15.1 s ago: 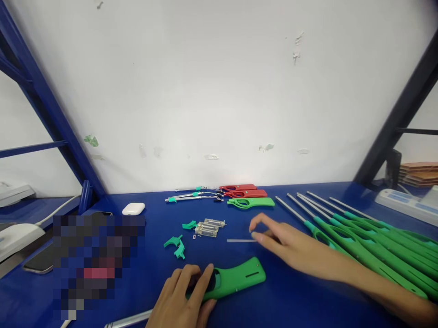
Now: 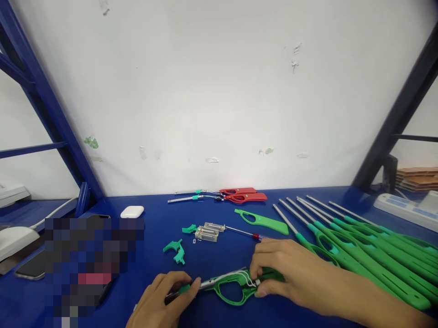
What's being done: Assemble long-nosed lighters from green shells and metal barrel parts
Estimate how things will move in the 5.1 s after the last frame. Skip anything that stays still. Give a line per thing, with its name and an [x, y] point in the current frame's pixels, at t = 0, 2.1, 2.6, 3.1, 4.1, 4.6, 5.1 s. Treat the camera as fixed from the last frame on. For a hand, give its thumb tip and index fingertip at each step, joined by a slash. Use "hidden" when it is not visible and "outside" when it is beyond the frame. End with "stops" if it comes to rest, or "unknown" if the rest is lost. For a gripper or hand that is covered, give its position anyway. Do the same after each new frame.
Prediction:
metal barrel with teal collar and wires: [195, 287] [197, 284] [198, 284] [194, 287] [194, 286] [193, 287] [177, 289]
teal plastic trigger: [180, 256] [180, 256] [180, 256] [180, 256] [232, 286] stops
right hand: [254, 299]/[257, 287] [254, 289]/[266, 298] [254, 291]/[267, 300] [253, 291]/[264, 296] [253, 288]/[264, 293] stops

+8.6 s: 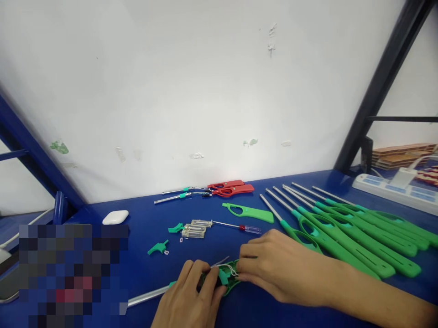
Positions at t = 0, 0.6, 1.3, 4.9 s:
green lighter shell base half: [234, 277] [233, 280] [233, 280] [232, 286]
teal plastic trigger: [224, 276] [223, 277] [224, 277] [220, 284]
right hand: [239, 277]/[249, 282] [237, 282]/[247, 285] [238, 277]/[249, 283] [234, 276]/[234, 280]

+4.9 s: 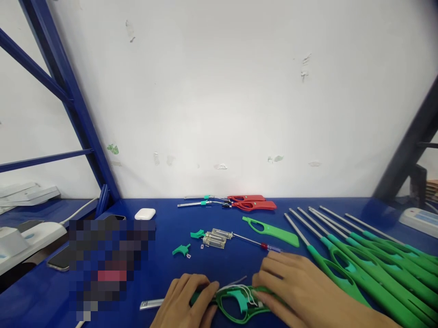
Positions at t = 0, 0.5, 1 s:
metal barrel with teal collar and wires: [196, 297] [205, 297] [205, 297]
right hand: [258, 293]/[257, 298] [259, 243]/[255, 251] [210, 246]/[214, 240]

